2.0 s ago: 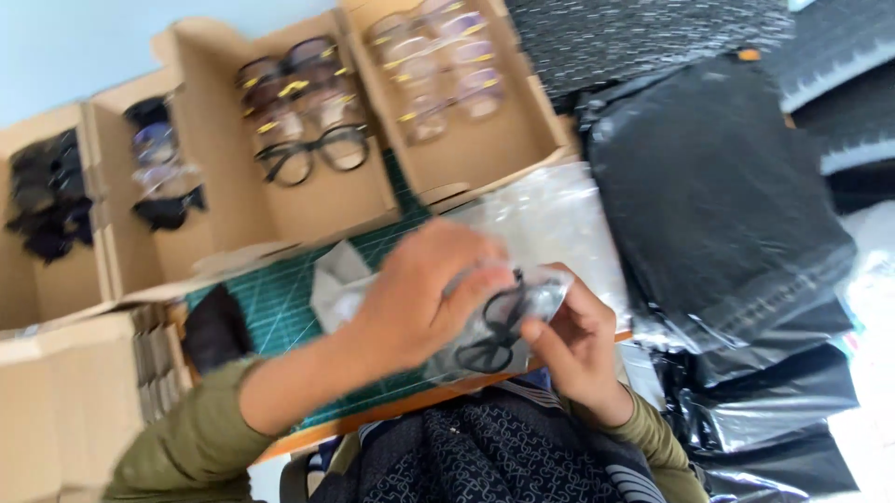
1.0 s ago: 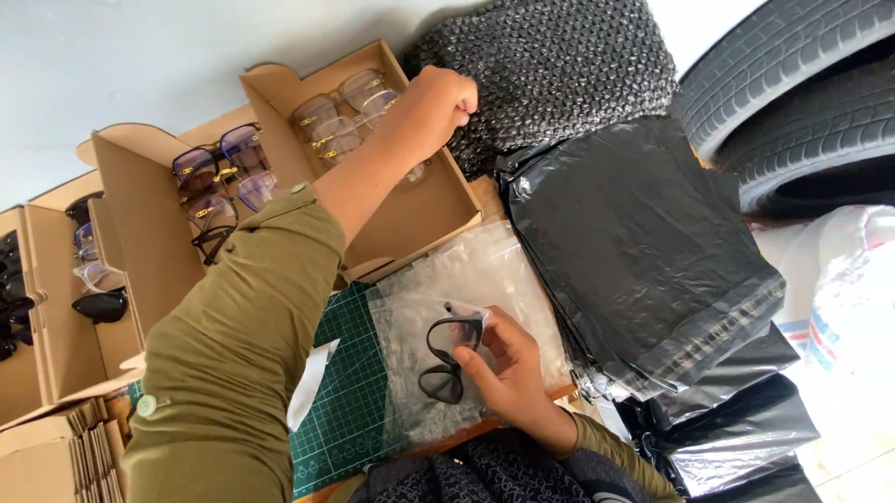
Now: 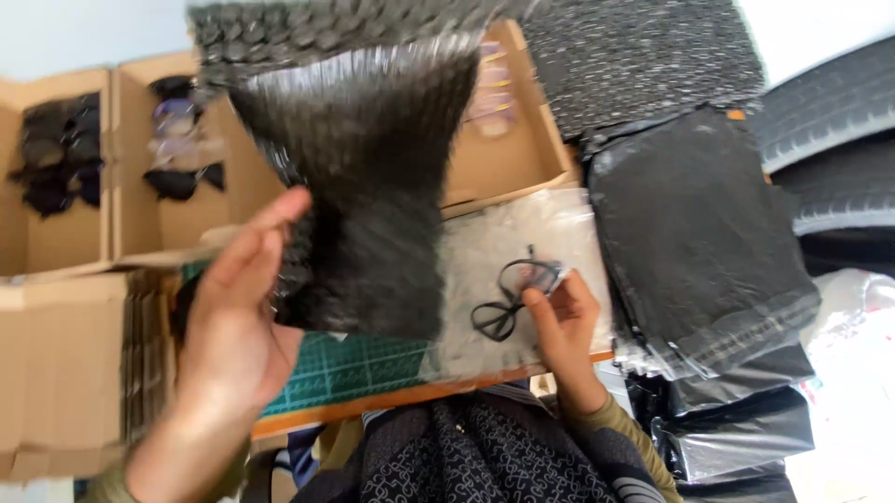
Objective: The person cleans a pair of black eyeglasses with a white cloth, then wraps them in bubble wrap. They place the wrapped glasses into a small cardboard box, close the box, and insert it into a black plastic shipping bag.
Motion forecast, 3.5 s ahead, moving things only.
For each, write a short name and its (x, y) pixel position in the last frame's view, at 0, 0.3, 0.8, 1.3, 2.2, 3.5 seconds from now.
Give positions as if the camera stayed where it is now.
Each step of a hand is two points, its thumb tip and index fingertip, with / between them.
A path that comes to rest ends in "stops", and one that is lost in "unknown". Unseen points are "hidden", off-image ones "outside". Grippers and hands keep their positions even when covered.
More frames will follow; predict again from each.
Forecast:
black eyeglasses in clear plastic sleeve: (513, 298) (501, 328) (304, 362) (314, 340) (335, 349) hidden
black bubble wrap sheet: (361, 175) (341, 247) (319, 248) (337, 232) (341, 241) (327, 292)
left hand: (270, 239)/(301, 194) (314, 347)/(274, 294) (248, 373)/(237, 320) (312, 382)/(304, 325) (299, 376)/(299, 337) (325, 379)/(325, 357)
right hand: (528, 290)/(532, 276) (512, 337)/(527, 319) (308, 353)/(302, 331) (313, 341)/(314, 323) (370, 374)/(349, 339) (374, 329)/(380, 310)

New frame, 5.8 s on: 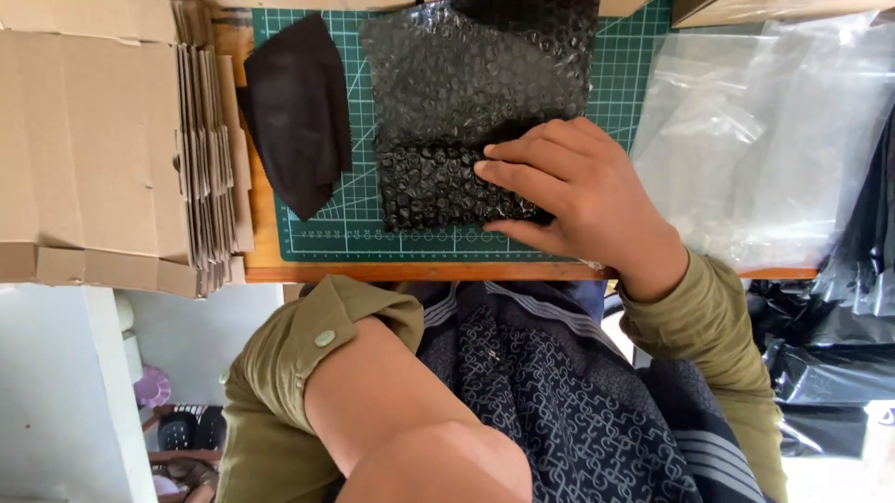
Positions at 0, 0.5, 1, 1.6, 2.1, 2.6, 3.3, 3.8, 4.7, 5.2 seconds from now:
black bubble wrap sheet: (473, 126) (483, 118) (483, 119) (497, 137) (486, 141) (477, 149) (439, 194) (446, 186) (550, 132) (619, 97)
small folding cardboard box: (81, 147) (81, 147) (81, 147) (81, 147) (81, 147) (81, 147) (81, 147) (85, 140) (404, 146) (472, 183)
right hand: (478, 225)/(483, 169) (490, 213)/(487, 165) (495, 200)/(492, 151) (511, 200)/(536, 143) (527, 152)/(544, 121) (485, 202)/(504, 150) (476, 197)/(481, 175) (470, 192)/(465, 163) (540, 180)/(532, 130) (616, 142)/(670, 78)

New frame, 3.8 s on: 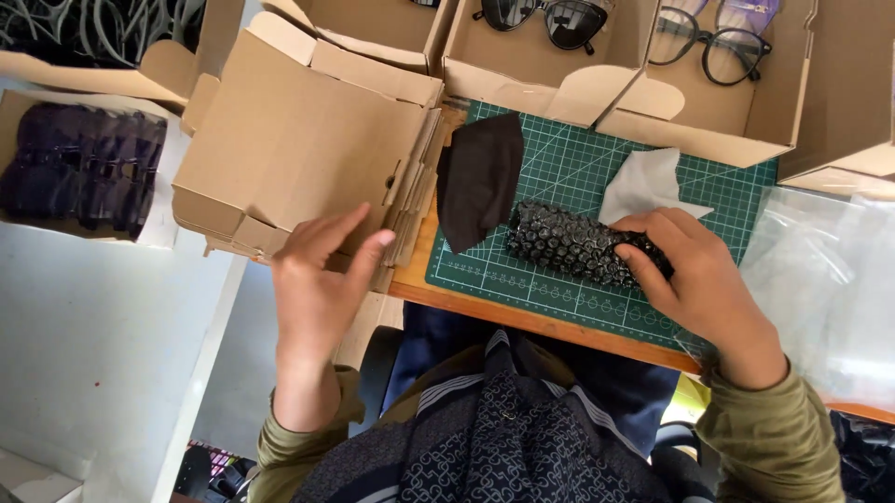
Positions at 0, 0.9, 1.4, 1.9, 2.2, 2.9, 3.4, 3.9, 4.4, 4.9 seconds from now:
black bubble wrap sheet: (585, 247) (684, 224) (746, 210) (736, 215) stops
small folding cardboard box: (308, 147) (546, 212) (589, 256) (574, 256) (565, 272) (560, 286) (557, 286) (555, 279) (555, 282) (551, 266)
left hand: (389, 237)/(366, 208) (487, 346)/(491, 332) (542, 338)/(553, 322) (475, 319)/(509, 251) (459, 326)/(504, 289) (505, 320)/(509, 261) (511, 321)/(521, 243) (527, 361)/(542, 269) (503, 434)/(542, 261) (529, 334)/(535, 283)
right hand: (621, 250)/(616, 229) (659, 264)/(664, 221) (745, 239)/(800, 200) (656, 380)/(686, 297) (670, 376)/(682, 310) (654, 355)/(702, 259) (644, 351)/(677, 274) (630, 370)/(646, 300) (612, 426)/(632, 314) (621, 338)/(643, 312)

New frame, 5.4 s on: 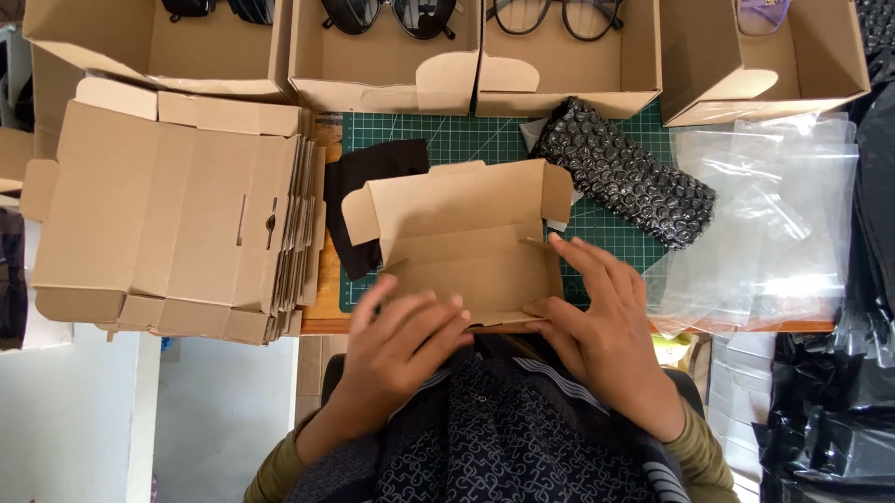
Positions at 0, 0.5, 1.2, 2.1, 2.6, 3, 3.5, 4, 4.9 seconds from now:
black bubble wrap sheet: (625, 172) (606, 162) (484, 279) (491, 274) (498, 277) (507, 280) (503, 275) (503, 279) hidden
small folding cardboard box: (464, 258) (474, 259) (495, 239) (494, 240) (497, 240) (500, 245) (504, 244) (506, 272) (504, 276)
left hand: (470, 336)/(463, 315) (473, 328)/(464, 321) (487, 313)/(496, 306) (500, 316)/(482, 243) (503, 331)/(469, 259) (478, 323)/(469, 260) (436, 258)/(429, 239) (437, 265)/(438, 254) (494, 320)/(468, 265)
right hand: (527, 321)/(539, 305) (605, 205)/(635, 126) (524, 285)/(515, 276) (510, 309)/(513, 261) (527, 305)/(545, 260) (559, 269)/(561, 251) (561, 262)/(564, 257) (550, 281)/(599, 301) (536, 327)/(530, 287)

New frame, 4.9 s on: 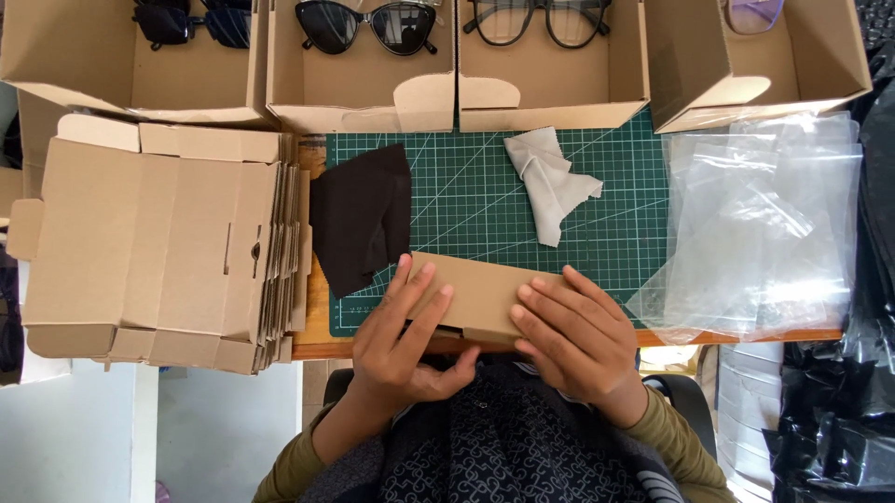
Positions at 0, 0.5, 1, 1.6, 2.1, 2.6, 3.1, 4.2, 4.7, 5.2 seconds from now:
small folding cardboard box: (487, 299) (498, 300) (517, 319) (767, 359) outside outside (890, 424) (735, 411) hidden hidden
black plastic shipping bag: hidden outside outside outside outside outside outside (530, 249) (517, 254) (524, 250)
left hand: (479, 344)/(450, 289) (498, 342)/(480, 297) (508, 351)/(515, 342) (780, 397)/(853, 402) outside outside outside (728, 437)/(765, 413) (586, 369)/(579, 290) (618, 388)/(610, 280)
right hand: (519, 353)/(514, 310) (512, 348)/(508, 319) (561, 326)/(562, 269) (756, 421)/(798, 348) outside outside (885, 469)/(864, 411) (713, 375)/(702, 352) (627, 344)/(606, 305) (622, 333)/(597, 328)

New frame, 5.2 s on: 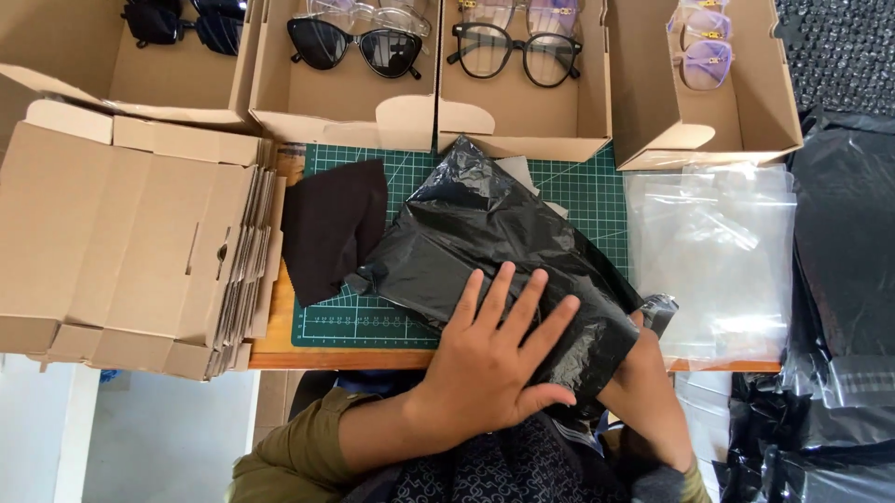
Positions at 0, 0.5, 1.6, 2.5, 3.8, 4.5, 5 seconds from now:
black plastic shipping bag: (496, 272) (515, 275) (526, 297) (505, 273) (550, 353) (761, 456) outside
left hand: (578, 405)/(574, 301) (474, 303)/(485, 271) (443, 382)/(449, 298) (442, 263)/(426, 202) (493, 399)/(498, 310) (680, 486)/(719, 417) (668, 443)/(723, 381)
right hand: (584, 355)/(561, 348) (571, 321)/(586, 264) (566, 374)/(565, 303) (578, 255)/(590, 247) (657, 372)/(662, 331) (636, 492)/(693, 445) outside

